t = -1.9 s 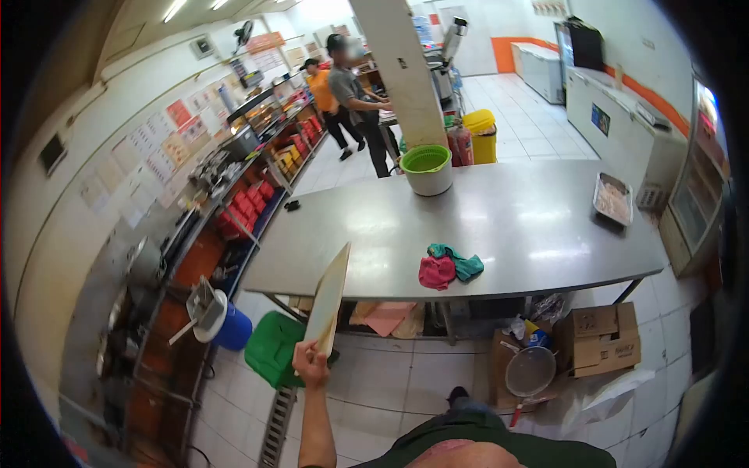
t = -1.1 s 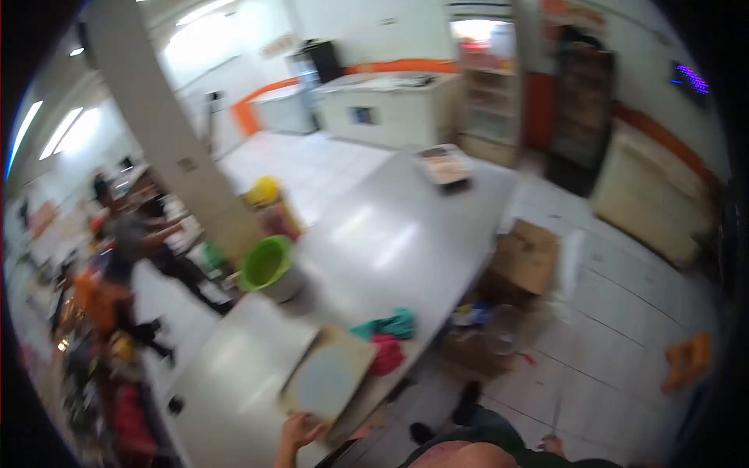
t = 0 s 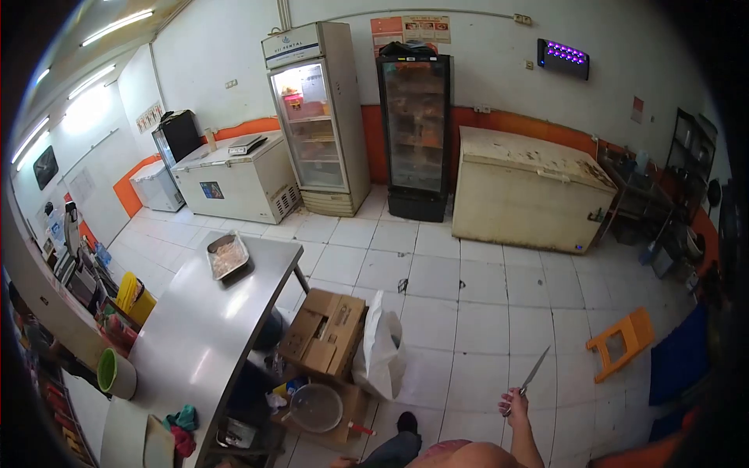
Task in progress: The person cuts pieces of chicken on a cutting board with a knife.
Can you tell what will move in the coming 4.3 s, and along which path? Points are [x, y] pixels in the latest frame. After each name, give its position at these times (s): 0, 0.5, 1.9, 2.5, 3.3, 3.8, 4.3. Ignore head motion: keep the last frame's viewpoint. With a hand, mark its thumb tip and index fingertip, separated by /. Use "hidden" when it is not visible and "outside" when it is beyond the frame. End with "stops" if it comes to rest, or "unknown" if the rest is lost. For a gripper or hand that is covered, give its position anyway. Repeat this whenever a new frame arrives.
steel kitchen knife: [531, 374] hidden hidden [433, 182] hidden hidden hidden
black-framed glass fridge door: [415, 129] [415, 129] [418, 106] [442, 117] [477, 126] stops
orange-printed plastic bag of chicken: hidden hidden hidden hidden [398, 71] [421, 81] [420, 82]
left hand: [373, 431]/[369, 440] [425, 329]/[421, 338] [381, 102]/[377, 102] [373, 110]/[376, 111] [401, 74]/[403, 72] [424, 76]/[425, 74] [419, 76]/[418, 71]
right hand: [516, 388]/[509, 392] [509, 357]/[505, 364] [456, 192]/[453, 197] [424, 180]/[421, 186] [426, 180]/[430, 186] [445, 183]/[446, 186] [452, 176]/[452, 180]

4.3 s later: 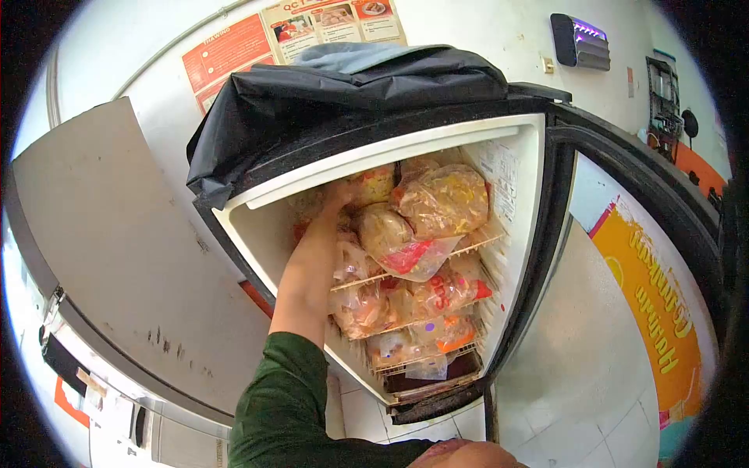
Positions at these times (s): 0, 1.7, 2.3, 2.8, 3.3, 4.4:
black-framed glass fridge door: [620, 304] [505, 396] hidden hidden hidden hidden
orange-printed plastic bag of chicken: [370, 185] [318, 451] outside hidden hidden hidden
left hand: [362, 170]/[351, 153] [317, 449]/[341, 448] outside unknown
right hand: [552, 423]/[546, 418] outside unknown

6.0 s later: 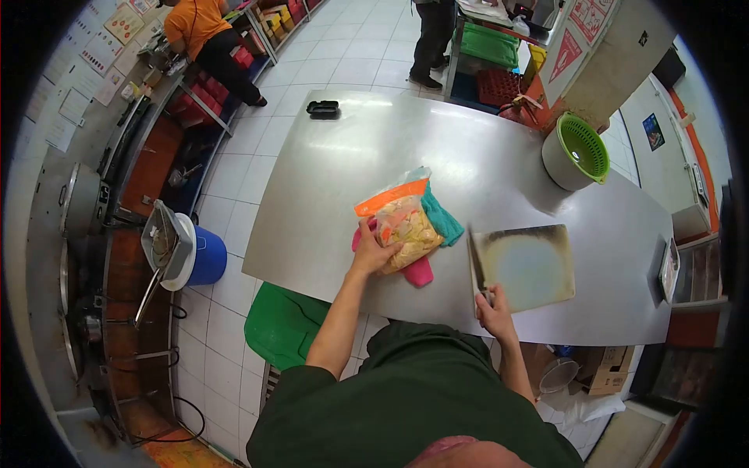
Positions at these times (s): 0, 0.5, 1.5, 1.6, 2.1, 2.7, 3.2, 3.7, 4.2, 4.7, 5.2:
steel kitchen knife: [479, 267] [446, 251] [430, 257] [448, 258] [598, 315] [658, 277] [664, 261] [626, 336] [624, 335] [624, 329] [626, 325]
orange-printed plastic bag of chicken: [399, 222] [393, 218] [408, 228] [409, 226] [395, 197] stops
plastic-covered metal tray of chicken: [669, 269] [669, 269] [669, 269] [669, 269] [669, 269] [669, 269] [669, 273] [627, 290] [611, 294] [611, 292] [605, 291]
left hand: [400, 242]/[369, 215] [402, 178]/[392, 176] [440, 197]/[431, 189] [435, 193]/[429, 179] [456, 253]/[457, 237] [548, 313]/[537, 303] [572, 294]/[561, 284] [606, 294]/[605, 285] [618, 290]/[606, 281] [618, 297]/[605, 294] [625, 281]/[607, 281]
right hand: [480, 293]/[483, 293] [471, 279]/[466, 267] [465, 289]/[457, 268] [481, 291]/[476, 271] [581, 318]/[575, 327] [649, 288]/[651, 289] [657, 280]/[660, 275] [619, 329]/[619, 334] [613, 337]/[613, 341] [614, 333]/[614, 336] [615, 332]/[615, 335]

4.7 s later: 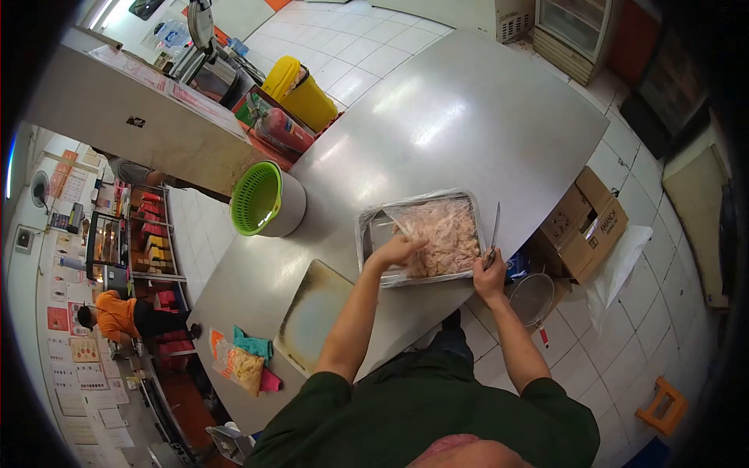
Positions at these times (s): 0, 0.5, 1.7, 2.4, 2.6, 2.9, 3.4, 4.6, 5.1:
steel kitchen knife: [494, 235] [491, 230] [492, 227] [494, 225] [491, 224] [488, 222] hidden [315, 326] [316, 330]
plastic-covered metal tray of chicken: [421, 238] [421, 239] [417, 239] [417, 240] [419, 242] [413, 238] [391, 246] stops
left hand: [424, 238]/[421, 243] [422, 206]/[424, 218] [411, 214]/[424, 219] [409, 236]/[420, 253] [423, 232]/[448, 237] [426, 263]/[417, 252] [220, 339]/[218, 335] [226, 372]/[226, 368] [196, 380]/[195, 376]
right hand: [481, 258]/[485, 260] [481, 257]/[486, 258] [480, 255]/[485, 257] [479, 254]/[483, 253] [477, 254]/[484, 250] [472, 250]/[480, 251] [464, 259]/[471, 257] [331, 341]/[327, 323] [331, 343]/[328, 325]

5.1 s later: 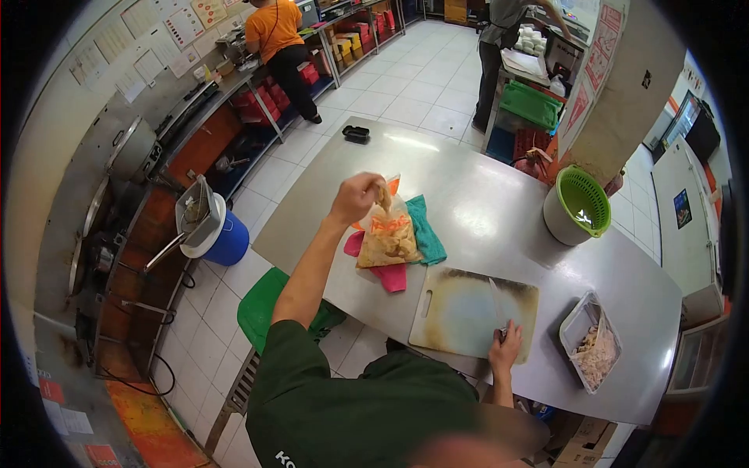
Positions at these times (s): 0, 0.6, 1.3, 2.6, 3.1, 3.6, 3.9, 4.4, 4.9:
steel kitchen knife: [499, 310] [532, 343] [494, 350] [492, 355] [486, 332] [512, 340] [516, 319] [482, 335] [469, 328]
yellowish raw chicken piece: [383, 197] [487, 310] [471, 326] [466, 325] [465, 325] [482, 330] [480, 320] [464, 319] [462, 318]
left hand: [377, 187]/[382, 183] [481, 296]/[480, 297] [483, 339]/[484, 335] [477, 338]/[477, 334] [476, 340]/[477, 337] [487, 316]/[487, 326] [478, 313]/[481, 303] [462, 326]/[465, 316] [459, 326]/[460, 321]
right hand: [496, 333]/[512, 321] [517, 359]/[517, 359] [490, 378]/[497, 363] [488, 382]/[496, 367] [483, 362]/[491, 347] [491, 359]/[499, 354] [493, 336]/[503, 331] [482, 358]/[486, 349] [471, 362]/[476, 338]

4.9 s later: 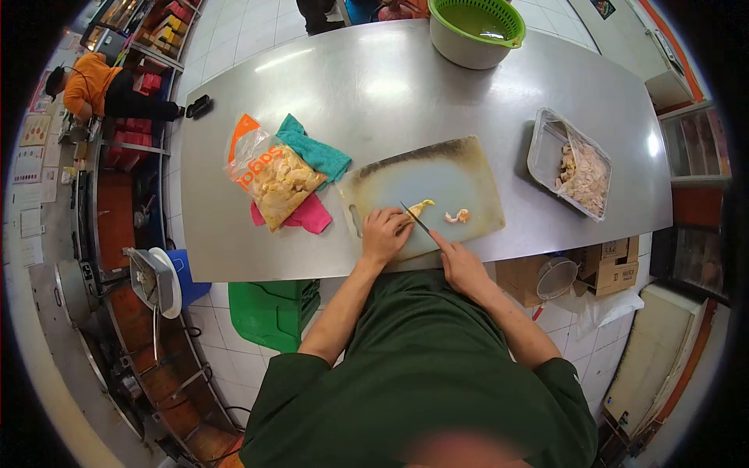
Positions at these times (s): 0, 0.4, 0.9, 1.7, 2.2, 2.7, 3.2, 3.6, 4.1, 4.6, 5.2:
steel kitchen knife: [420, 222] [406, 218] [431, 235] [456, 215] [422, 230] [480, 204] [452, 219] [430, 209] [441, 228] [448, 209] [455, 220]
yellowish raw chicken piece: [406, 215] [399, 217] [397, 225] [416, 208] [385, 222] [441, 191] [435, 195] [436, 191] [445, 195] [452, 194] [454, 199]
small yellow chicken trimming: hidden hidden [429, 220] [456, 206] stops
left hand: [409, 226]/[406, 220] [406, 227]/[404, 223] [404, 225]/[400, 222] [416, 207]/[409, 196] [376, 230]/[372, 211] [419, 211]/[423, 192] [405, 221]/[403, 217] [419, 209]/[418, 207] [400, 209]/[399, 204] [435, 204]/[433, 200] [432, 205]/[429, 203]
right hand: [445, 257]/[434, 230] [435, 248]/[417, 223] [465, 266]/[447, 242] [467, 246]/[467, 220] [444, 256]/[433, 232] [484, 240]/[485, 211] [465, 250]/[462, 223] [449, 245]/[440, 220] [464, 261]/[454, 236] [464, 246]/[458, 221] [479, 262]/[466, 231]

